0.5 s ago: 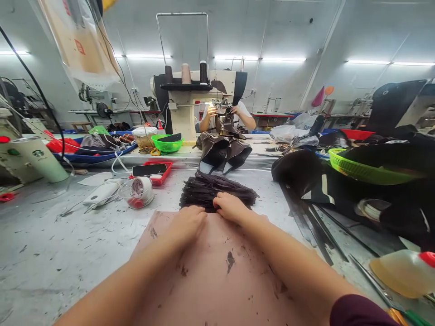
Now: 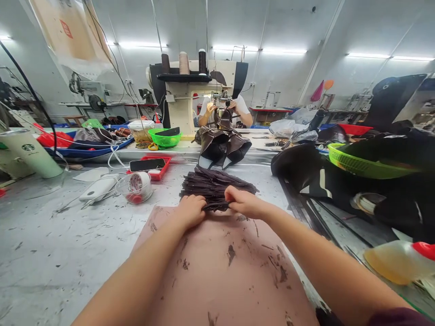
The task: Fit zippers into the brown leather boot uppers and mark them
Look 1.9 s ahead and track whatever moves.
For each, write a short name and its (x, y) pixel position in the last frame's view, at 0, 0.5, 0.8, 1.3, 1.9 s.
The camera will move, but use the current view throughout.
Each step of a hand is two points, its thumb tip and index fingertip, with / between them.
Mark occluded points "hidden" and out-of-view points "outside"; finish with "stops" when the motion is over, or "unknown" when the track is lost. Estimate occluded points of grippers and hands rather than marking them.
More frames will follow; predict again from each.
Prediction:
dark brown zipper: (215, 206) (217, 204) (218, 204) (235, 198) outside
left hand: (202, 210)/(206, 209) (216, 206)/(218, 209) (214, 205)/(213, 210) (211, 207)/(210, 210) outside
right hand: (232, 204)/(228, 201) (222, 196)/(222, 194) (221, 198)/(220, 195) (256, 192)/(250, 191) outside

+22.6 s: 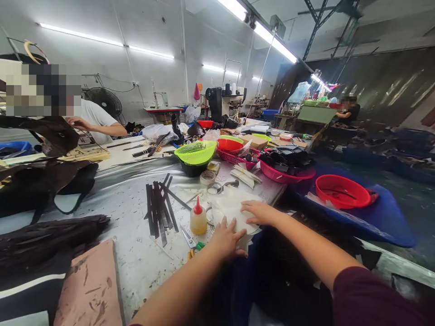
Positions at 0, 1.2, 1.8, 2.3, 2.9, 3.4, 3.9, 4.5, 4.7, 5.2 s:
white half-moon toe stiffener: hidden hidden outside (223, 243) (179, 257) (144, 267) (124, 284) stops
left hand: (247, 258)/(245, 230) (233, 222)/(235, 218) outside outside outside unknown
right hand: (247, 220)/(241, 212) (266, 221)/(263, 226) outside/(208, 311) (234, 262)/(226, 246) outside (149, 291)/(139, 276) outside outside outside outside

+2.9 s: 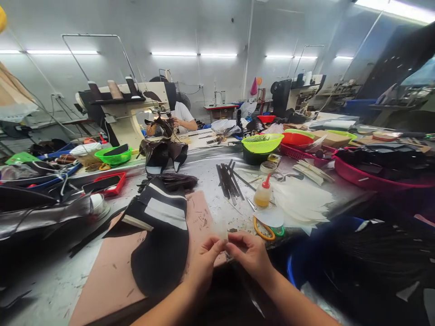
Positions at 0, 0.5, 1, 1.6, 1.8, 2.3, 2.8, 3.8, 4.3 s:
dark boot upper with white reinforcement: (160, 231) (160, 231) (160, 231) (160, 231) (160, 231) (160, 231) (159, 237) (131, 261) (128, 257)
white half-moon toe stiffener: (224, 246) (157, 261) (158, 275) (166, 283) (166, 282) (168, 282) (171, 278) (70, 281) (76, 278)
white half-moon toe stiffener: (250, 203) (225, 204) (215, 208) stops
glue bottle with red nozzle: (263, 195) (263, 195) (263, 195) (263, 195) (263, 195) (263, 195) (263, 195) (279, 171) hidden
left hand: (227, 242)/(225, 250) (132, 265)/(125, 264) (136, 277)/(133, 278) (149, 287)/(150, 280) (149, 285)/(150, 278) (151, 283)/(153, 277) (159, 298)/(175, 279) (162, 261)/(170, 244) (177, 258)/(184, 235)
right hand: (226, 244)/(223, 244) (229, 217)/(221, 209) (195, 241)/(195, 238) (180, 267)/(189, 274) (181, 267)/(190, 275) (182, 268)/(190, 274) (182, 282)/(168, 279) (275, 168)/(271, 152) unknown

